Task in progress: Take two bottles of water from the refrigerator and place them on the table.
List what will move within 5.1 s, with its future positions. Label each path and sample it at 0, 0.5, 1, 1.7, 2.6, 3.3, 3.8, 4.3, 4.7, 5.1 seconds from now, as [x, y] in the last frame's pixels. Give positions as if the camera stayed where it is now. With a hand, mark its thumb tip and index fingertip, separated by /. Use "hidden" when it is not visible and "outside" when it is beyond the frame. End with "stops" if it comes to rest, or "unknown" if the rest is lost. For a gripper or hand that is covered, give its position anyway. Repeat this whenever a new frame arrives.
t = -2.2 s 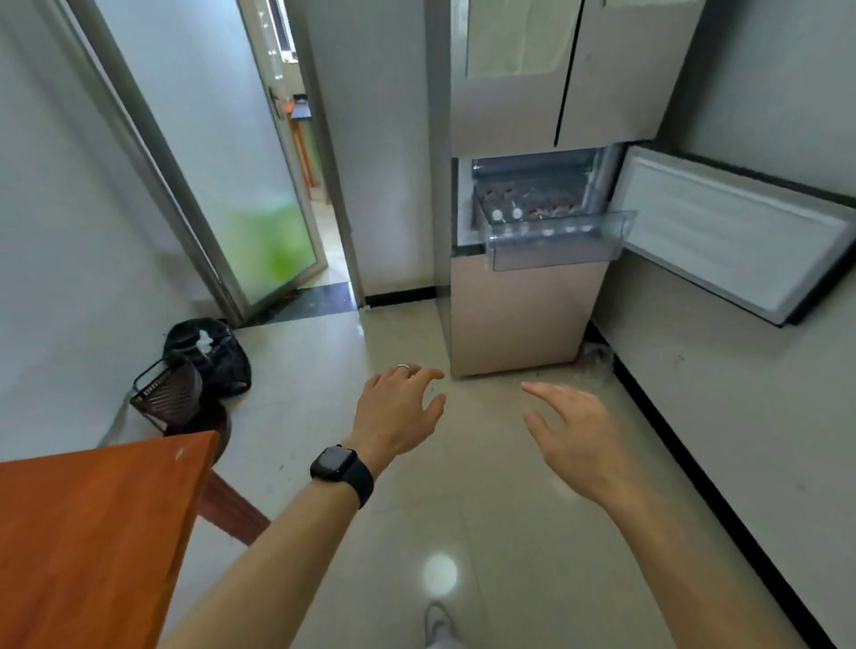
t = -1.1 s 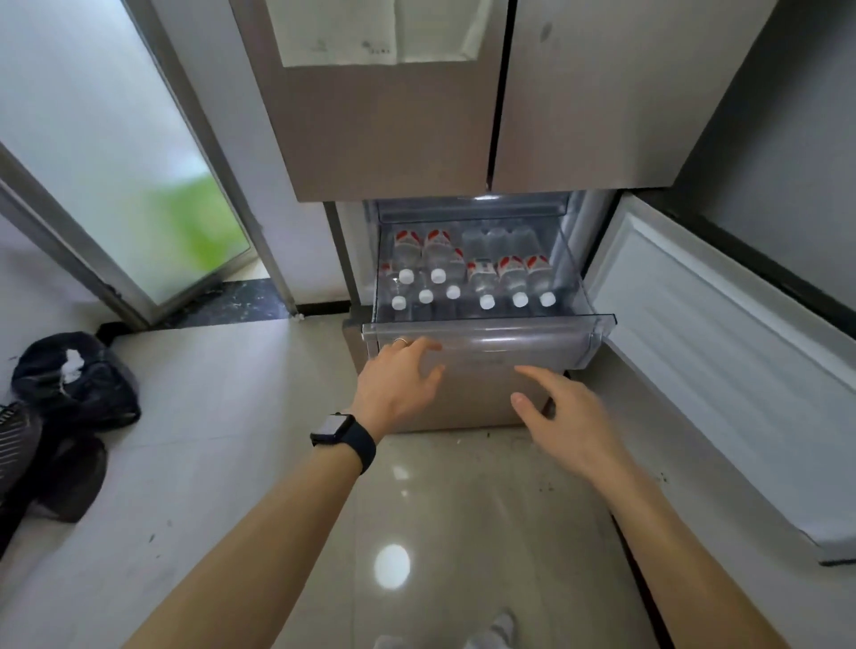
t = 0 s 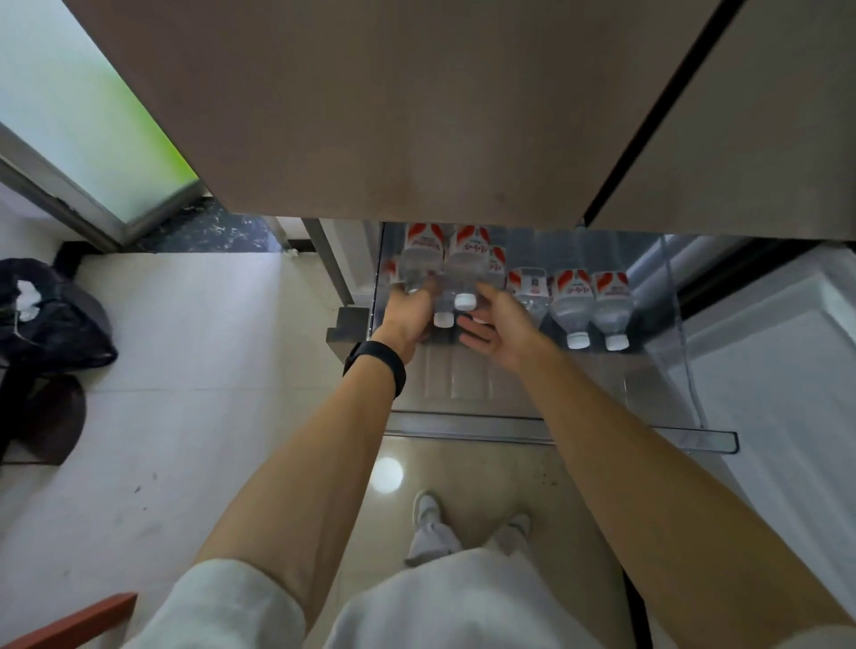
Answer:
clear water bottle with red label: [420, 257] [403, 282] [441, 354] [489, 341] [479, 330] outside outside hidden hidden hidden
clear water bottle with red label: [465, 262] [509, 290] [553, 371] [552, 356] [598, 379] outside outside hidden hidden hidden
left hand: [436, 278]/[426, 286] [412, 299]/[385, 315] [464, 333]/[441, 312] [516, 349]/[497, 305] [514, 371]/[487, 305] outside outside unknown
right hand: [469, 284]/[462, 293] [538, 313]/[540, 328] [563, 340]/[588, 337] [556, 345]/[569, 321] [576, 394]/[627, 356] outside outside unknown

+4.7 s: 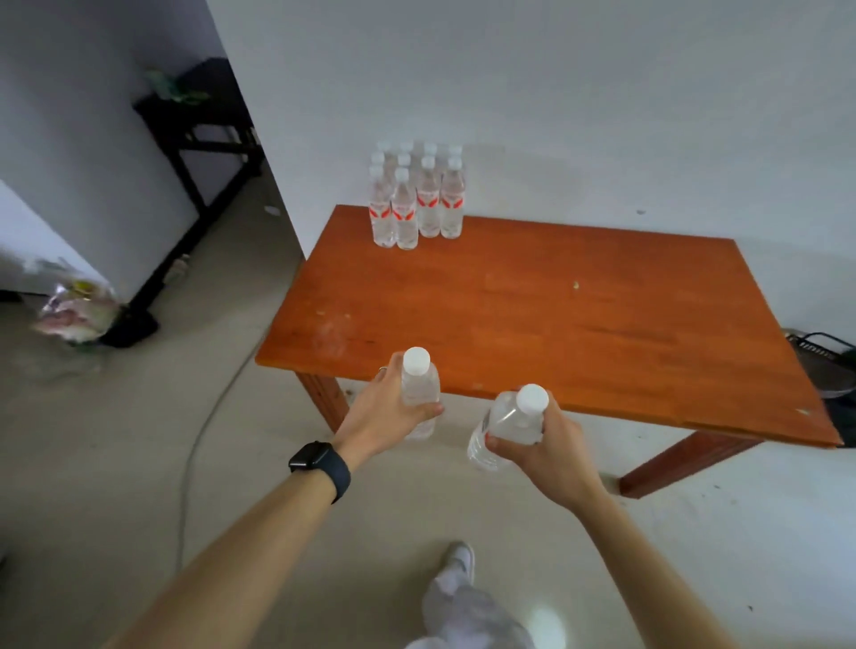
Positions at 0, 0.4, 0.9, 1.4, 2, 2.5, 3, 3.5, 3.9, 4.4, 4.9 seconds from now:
clear water bottle with red label: [419, 393] [414, 336] [423, 289] [437, 238] [430, 239] [428, 238] [416, 232] [416, 232] hidden hidden hidden
clear water bottle with red label: [507, 427] [481, 338] [458, 290] [459, 230] [453, 234] [453, 236] [441, 227] [441, 227] hidden hidden hidden
left hand: [446, 404]/[416, 361] [438, 314]/[417, 283] [429, 261]/[424, 232] [429, 212]/[426, 180] [429, 200]/[421, 177] [430, 196]/[423, 176] [483, 199]/[492, 182] [674, 378]/[700, 373] outside outside unknown
right hand: [486, 441]/[511, 405] [467, 328]/[480, 308] [442, 275]/[455, 256] [445, 217]/[461, 194] [432, 220]/[459, 211] [434, 229]/[455, 213] [498, 218]/[511, 209] [704, 405]/[730, 400] outside unknown

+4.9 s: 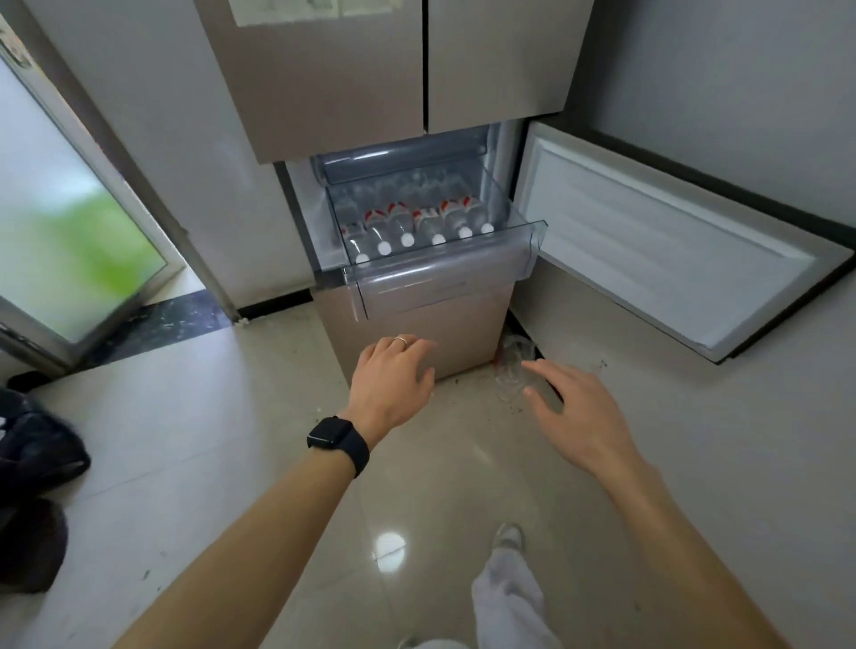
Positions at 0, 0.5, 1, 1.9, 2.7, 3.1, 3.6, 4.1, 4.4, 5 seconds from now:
clear water bottle with red label: [453, 217] [453, 217] [453, 217] [447, 212] [460, 201] [461, 206] [461, 210] [460, 209] [451, 183] [433, 350]
clear water bottle with red label: [475, 213] [475, 213] [475, 213] [470, 216] [483, 193] [485, 201] [492, 207] [495, 213] [522, 190] [512, 297]
left hand: [429, 366]/[432, 340] [449, 248]/[442, 229] [468, 224]/[456, 215] [452, 199]/[456, 218] [466, 175]/[447, 175] [468, 185]/[453, 180] [482, 205]/[457, 188] [480, 206]/[460, 187] [477, 178]/[450, 152] [474, 326]/[421, 320]
right hand: [528, 388]/[524, 363] [521, 241]/[515, 229] [489, 211]/[486, 207] [466, 226]/[470, 235] [485, 165]/[493, 160] [485, 178]/[485, 175] [480, 206]/[491, 185] [485, 210]/[496, 193] [517, 183]/[532, 164] [526, 310]/[506, 271]

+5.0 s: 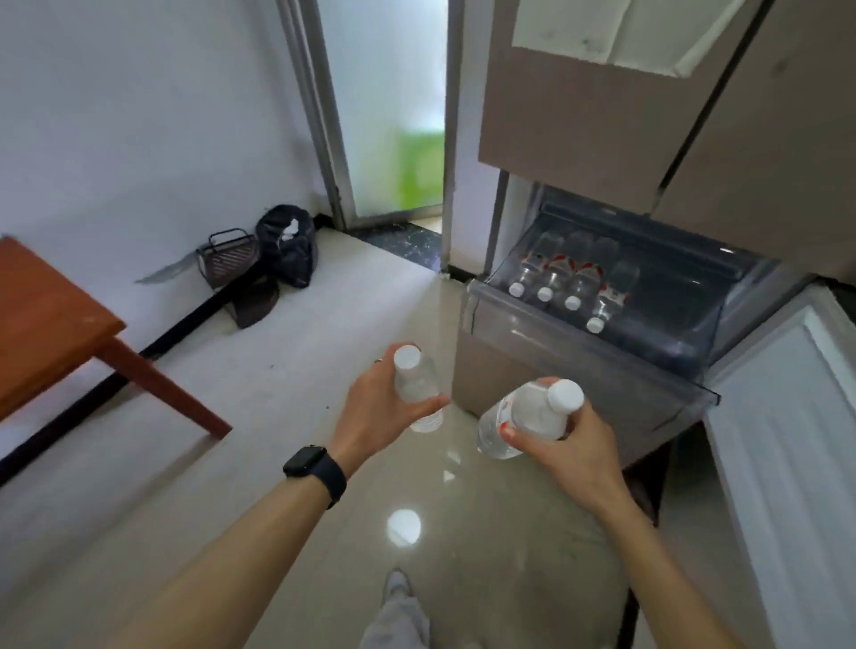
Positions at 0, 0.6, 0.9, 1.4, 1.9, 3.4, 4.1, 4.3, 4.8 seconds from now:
clear water bottle with red label: [417, 388] outside outside outside outside outside outside outside outside
clear water bottle with red label: [527, 418] outside outside outside outside outside outside outside outside
left hand: [449, 400]/[417, 355] outside outside outside outside outside outside outside outside
right hand: [505, 435]/[535, 387] outside/[22, 630] outside outside outside outside outside outside outside

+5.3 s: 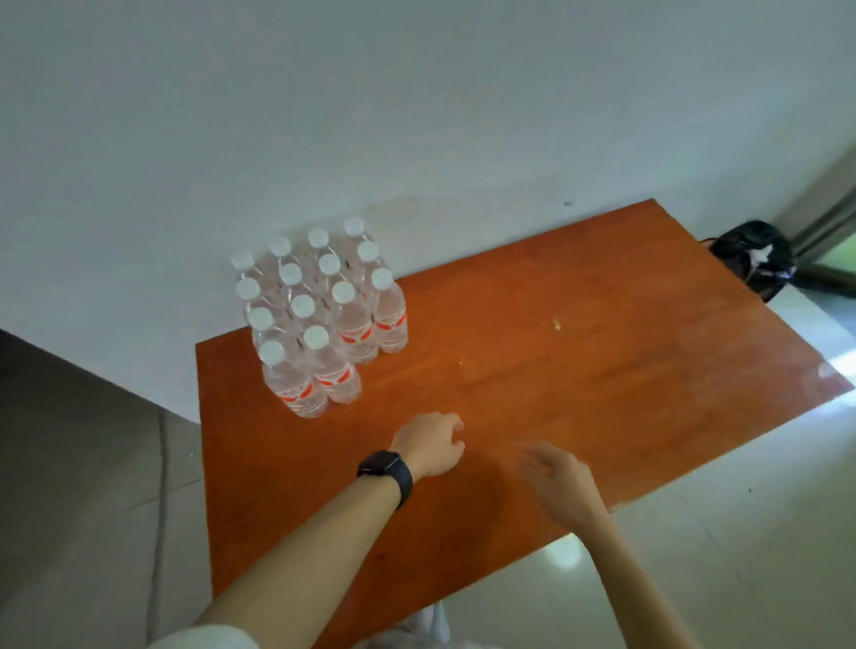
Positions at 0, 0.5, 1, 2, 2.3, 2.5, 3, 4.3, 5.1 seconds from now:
left hand: [464, 437]/[461, 421] outside outside outside outside outside outside outside outside
right hand: [517, 459]/[509, 447] outside unknown

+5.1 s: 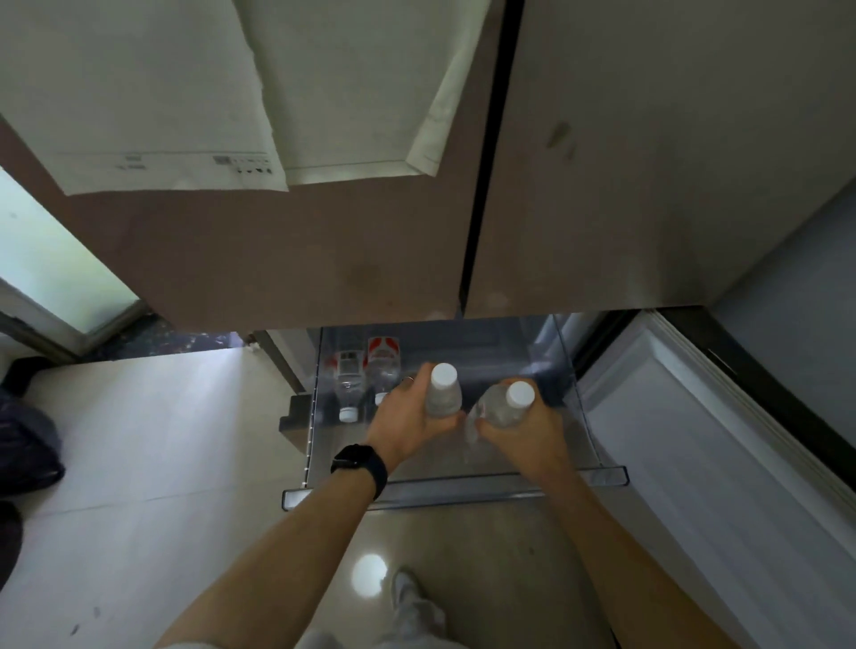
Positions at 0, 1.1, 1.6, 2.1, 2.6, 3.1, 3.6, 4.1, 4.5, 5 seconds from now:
clear water bottle with red label: [443, 395] outside hidden hidden hidden hidden hidden hidden hidden hidden
clear water bottle with red label: [499, 408] outside hidden hidden hidden hidden hidden hidden hidden hidden
left hand: [464, 417]/[444, 374] outside unknown
right hand: [474, 424]/[491, 400] outside unknown

